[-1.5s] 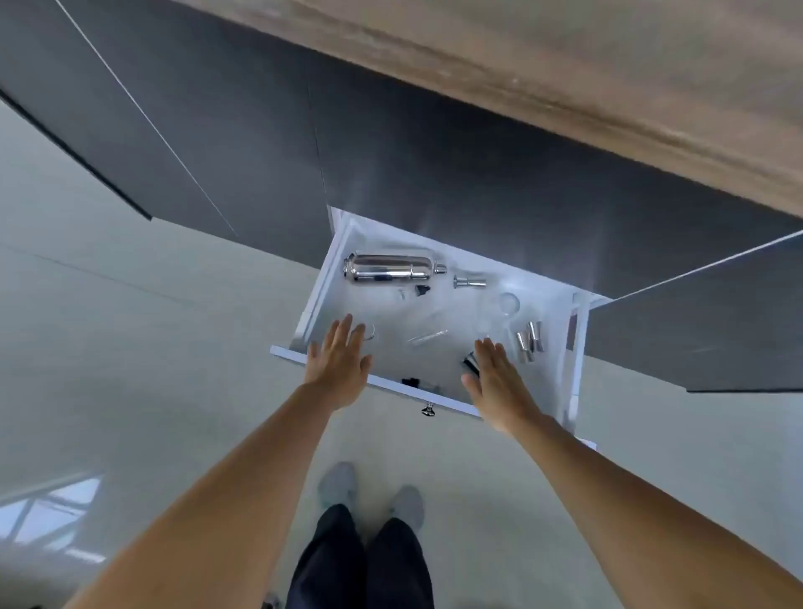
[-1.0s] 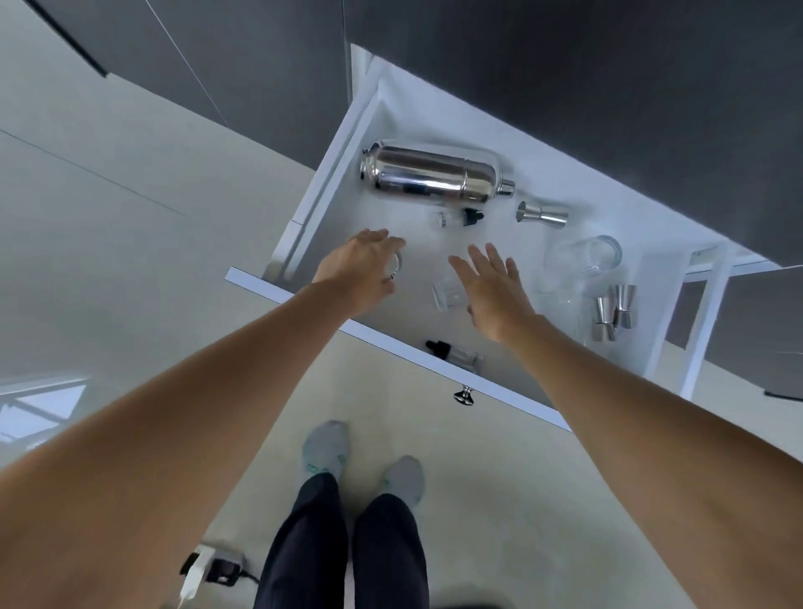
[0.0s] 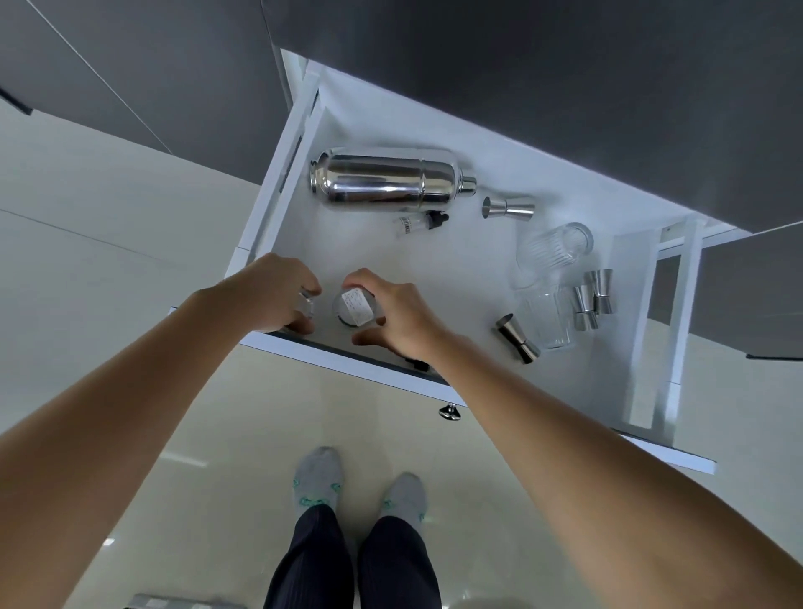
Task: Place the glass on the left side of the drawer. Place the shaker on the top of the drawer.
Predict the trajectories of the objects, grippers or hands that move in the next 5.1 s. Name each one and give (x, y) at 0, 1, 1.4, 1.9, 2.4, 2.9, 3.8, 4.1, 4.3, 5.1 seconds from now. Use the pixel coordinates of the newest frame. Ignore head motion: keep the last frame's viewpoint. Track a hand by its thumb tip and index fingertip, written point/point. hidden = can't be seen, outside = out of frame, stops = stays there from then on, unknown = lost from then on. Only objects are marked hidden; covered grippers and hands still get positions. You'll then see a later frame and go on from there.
ribbed clear glass with label: (356, 306) hidden hidden (355, 324) stops
ribbed clear glass: (556, 247) (556, 247) (545, 224) (358, 235) (320, 243) (326, 258) (316, 253) stops
ribbed clear glass: (546, 315) (546, 315) (559, 306) (464, 283) (385, 268) (367, 269) stops
dropper bottle with black cap: (422, 222) (422, 222) (422, 222) (422, 222) (422, 222) (422, 222) (422, 222) (422, 222) (422, 222) (439, 230)
left hand: (315, 336)/(316, 291) (549, 267)/(604, 238) (536, 255)/(575, 234) (363, 246)/(365, 202) (318, 262)/(329, 226) (328, 276)/(332, 232) (365, 202)/(356, 146) (361, 176)/(366, 134) (363, 182)/(369, 170) (414, 240)/(423, 219)
right hand: (351, 342)/(349, 289) (546, 339)/(569, 324) (559, 339)/(580, 323) (477, 308)/(489, 268) (399, 281)/(377, 242) (368, 289)/(355, 241) (437, 213)/(434, 163) (437, 201)/(443, 152) (436, 197)/(442, 151) (450, 360)/(456, 346)

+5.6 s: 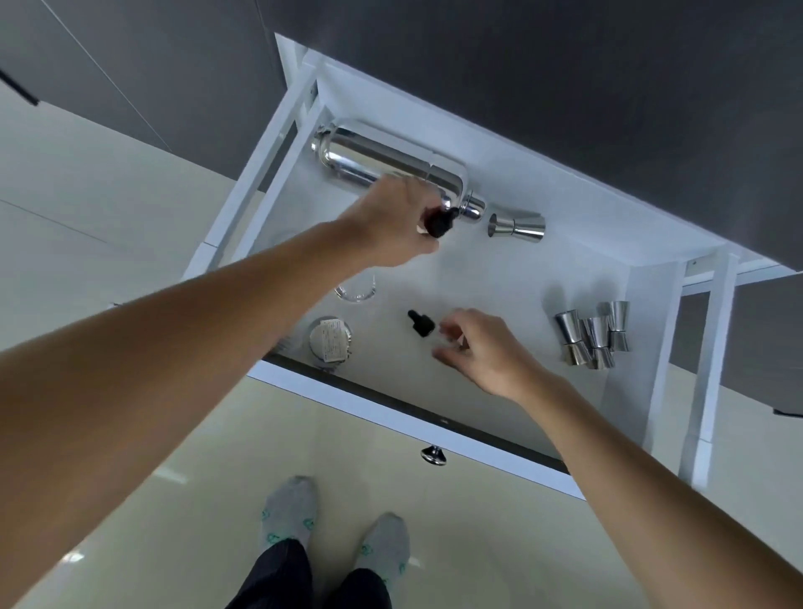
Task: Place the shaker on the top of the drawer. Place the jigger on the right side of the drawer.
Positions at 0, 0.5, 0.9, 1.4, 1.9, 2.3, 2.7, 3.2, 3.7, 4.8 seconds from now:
dropper bottle with black cap: (433, 224) (339, 210) (347, 220) stops
dropper bottle with black cap: (435, 330) (389, 231) (382, 230) stops
steel jigger: (517, 226) (517, 226) (517, 226) (517, 226) (518, 275) (460, 286) (440, 301) stops
steel jigger: (572, 338) (572, 338) (572, 338) (572, 338) (545, 361) (516, 309) (476, 314) stops
steel jigger: (597, 342) (597, 342) (597, 342) (597, 342) (597, 342) (597, 342) (597, 342) (597, 342) (567, 374) (423, 341)
steel jigger: (617, 325) (617, 325) (617, 325) (617, 325) (617, 325) (617, 325) (617, 325) (617, 325) (617, 327) (466, 360)
left hand: (433, 241)/(430, 220) (339, 231)/(350, 211) (341, 241)/(362, 207) (489, 266)/(510, 227) (495, 273)/(512, 256) (458, 308)/(457, 289) (443, 315)/(443, 298) (564, 351)/(608, 338) (548, 361)/(566, 352) (429, 369)/(425, 351)
right hand: (437, 349)/(442, 331) (383, 253)/(389, 232) (395, 270)/(413, 238) (576, 356)/(591, 348) (557, 376)/(561, 364) (492, 333)/(507, 324) (459, 330)/(469, 318) (649, 359)/(655, 330) (621, 339)/(616, 318) (455, 381)/(462, 344)

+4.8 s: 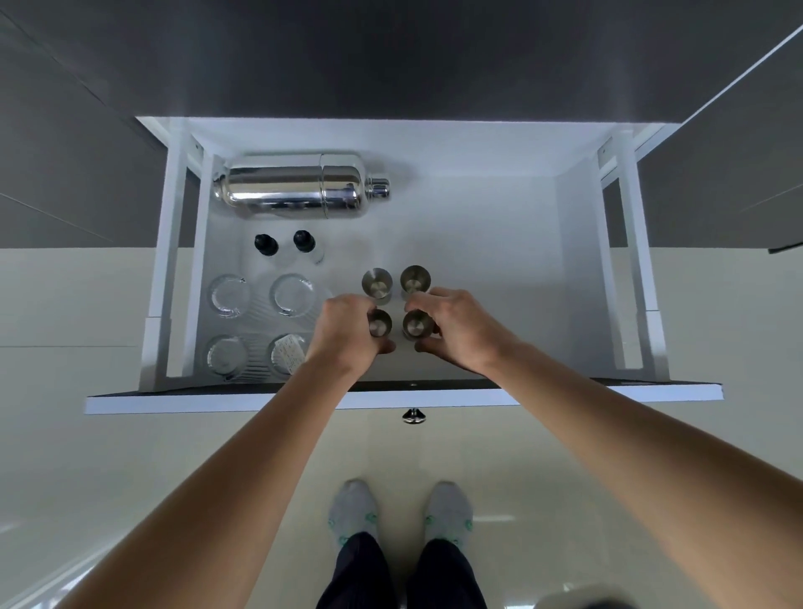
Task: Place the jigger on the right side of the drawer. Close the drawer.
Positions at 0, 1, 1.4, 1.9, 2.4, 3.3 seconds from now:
white drawer with dark front: (404, 274) (404, 274) (404, 274) (403, 196) (403, 169) (405, 135)
steel jigger: (378, 324) (374, 304) (374, 304) (374, 304) (374, 304) hidden
steel jigger: (418, 325) (419, 305) (419, 305) (419, 305) (419, 305) hidden
left hand: (393, 345)/(381, 331) (306, 372)/(187, 386) (309, 299)/(189, 310) (311, 216)/(194, 226) (306, 179)/(214, 154) (294, 180)/(245, 134)
right hand: (418, 347)/(412, 313) (499, 370)/(568, 330) (488, 302)/(570, 263) (483, 223)/(583, 206) (488, 175)/(578, 150) (516, 216)/(585, 128)

